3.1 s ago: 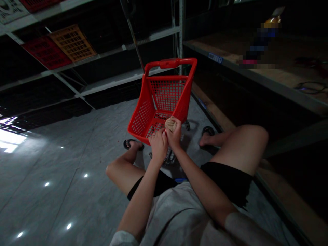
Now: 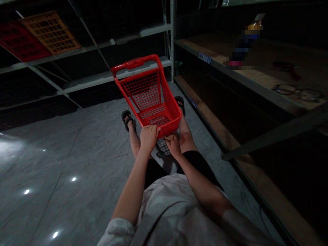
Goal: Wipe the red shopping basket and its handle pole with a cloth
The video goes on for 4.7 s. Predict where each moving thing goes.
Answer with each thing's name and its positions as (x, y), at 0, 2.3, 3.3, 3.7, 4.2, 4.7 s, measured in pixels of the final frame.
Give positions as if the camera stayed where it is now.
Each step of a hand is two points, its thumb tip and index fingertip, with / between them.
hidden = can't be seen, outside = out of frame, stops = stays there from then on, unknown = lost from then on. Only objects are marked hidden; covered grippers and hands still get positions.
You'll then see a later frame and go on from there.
beige cloth: (168, 139) (185, 122) (171, 127) (168, 138) (168, 129) (165, 130)
left hand: (159, 130)/(156, 131) (165, 128)/(164, 128) (155, 129)/(155, 130) (156, 129)/(155, 130) (158, 129)/(157, 131) (161, 127)/(160, 130)
right hand: (169, 138)/(167, 136) (183, 125)/(183, 120) (170, 128)/(169, 126) (166, 139)/(165, 138) (165, 135)/(164, 133) (165, 132)/(164, 130)

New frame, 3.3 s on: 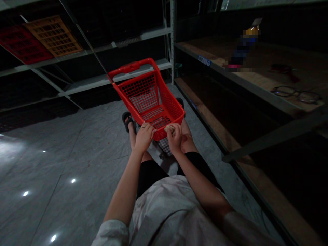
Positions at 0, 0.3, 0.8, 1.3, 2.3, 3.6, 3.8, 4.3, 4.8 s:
red wheeled shopping basket with handle pole: (149, 103) (148, 103) (145, 105) (146, 104) (148, 103) (144, 110) stops
beige cloth: (171, 128) (168, 139) (168, 130) (165, 131) hidden (181, 123) (179, 124) (185, 116) (185, 121)
left hand: (155, 130)/(155, 131) (156, 130)/(155, 131) (158, 130)/(157, 132) (161, 129)/(160, 131) (162, 121)/(157, 120) (172, 123)/(167, 123) stops
right hand: (170, 129)/(169, 127) (166, 140)/(165, 139) (165, 136)/(164, 134) (165, 133)/(165, 131) unknown

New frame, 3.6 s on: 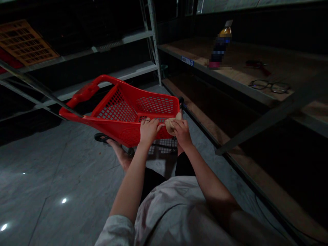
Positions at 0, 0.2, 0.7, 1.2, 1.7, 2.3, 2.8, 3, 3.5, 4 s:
beige cloth: (172, 124) (170, 125) (176, 116) (175, 121) (175, 124) (174, 129) (174, 125) (169, 139) (165, 133) (169, 121)
left hand: (163, 125)/(158, 126) (163, 125)/(158, 125) (163, 126)/(158, 126) (162, 126)/(158, 127) (161, 125)/(157, 127) (164, 121)/(159, 122) (162, 123)/(161, 121) (145, 123)/(142, 123) (144, 122)/(139, 124) (147, 122)/(142, 124)
right hand: (173, 126)/(168, 122) (169, 126)/(165, 122) (181, 117)/(174, 114) (178, 130)/(174, 121) (169, 136)/(169, 131) (173, 135)/(173, 130) (172, 130)/(172, 127) (172, 136)/(171, 135) (165, 136)/(163, 131) (168, 126)/(167, 121)

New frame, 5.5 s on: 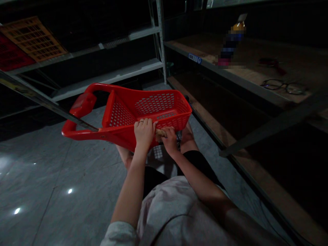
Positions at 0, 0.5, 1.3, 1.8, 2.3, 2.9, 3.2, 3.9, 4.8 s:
red wheeled shopping basket with handle pole: (140, 115) (140, 116) (140, 116) (139, 116) (137, 118) (132, 119) (132, 119) (133, 120) (136, 117)
beige cloth: (161, 133) (166, 140) (193, 112) (144, 120) (170, 116) (144, 123) (147, 132) (159, 139) (152, 126)
left hand: (156, 123)/(151, 125) (157, 123)/(152, 124) (157, 123)/(152, 124) (130, 125)/(126, 126) (120, 130)/(121, 130) stops
right hand: (165, 136)/(161, 132) (169, 142)/(165, 139) (195, 117)/(194, 110) (144, 126)/(136, 121) (173, 122)/(165, 116) (143, 130)/(141, 118) (148, 140)/(143, 136) (161, 141)/(158, 138) (153, 131)/(149, 126)

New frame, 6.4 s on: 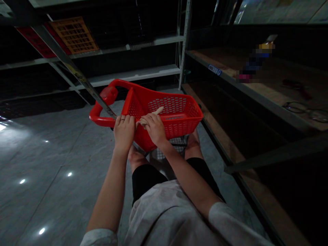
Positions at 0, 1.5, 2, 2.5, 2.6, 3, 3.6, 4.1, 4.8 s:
red wheeled shopping basket with handle pole: (152, 114) (149, 121) (152, 117) (147, 109) (147, 107) (146, 104) (156, 115) (153, 110) (148, 98)
beige cloth: (153, 115) (99, 107) (131, 121) (154, 109) (161, 115) (166, 120) (187, 117) (171, 109) (175, 93)
left hand: (138, 122)/(136, 122) (118, 126)/(114, 127) (128, 124)/(129, 124) (130, 118)/(133, 111) (127, 113)/(132, 109) (141, 111)/(145, 109) (130, 114)/(130, 115) (136, 113)/(138, 118) (137, 101)/(137, 109)
right hand: (147, 124)/(141, 118) (93, 94)/(85, 80) (125, 112)/(122, 111) (157, 106)/(153, 99) (162, 111)/(158, 103) (169, 126)/(168, 110) (191, 122)/(186, 109) (166, 108)/(164, 98) (178, 86)/(175, 87)

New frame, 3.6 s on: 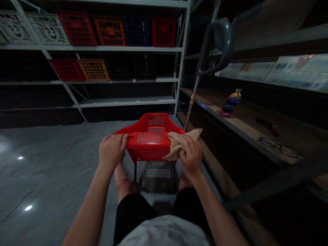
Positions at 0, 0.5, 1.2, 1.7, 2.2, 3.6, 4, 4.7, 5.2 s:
red wheeled shopping basket with handle pole: (152, 139) (150, 134) (147, 123) (149, 121) (151, 122) (150, 125) (143, 130) (142, 128) (142, 124)
beige cloth: (179, 143) (165, 134) (170, 121) (151, 122) (178, 120) (183, 112) (168, 127) (175, 120) (154, 118)
left hand: (130, 136)/(129, 137) (135, 135)/(136, 140) (137, 125)/(135, 131) (146, 122)/(141, 128) (147, 124)/(142, 130) (162, 128)/(159, 132) (157, 129)/(160, 128) (163, 126)/(165, 126) (144, 127)/(141, 129)
right hand: (182, 148)/(178, 136) (162, 134)/(161, 125) (173, 116)/(171, 116) (152, 120)/(149, 116) (178, 113)/(174, 111) (180, 111)/(175, 112) (170, 130)/(162, 128) (171, 124)/(168, 121) (154, 126)/(150, 121)

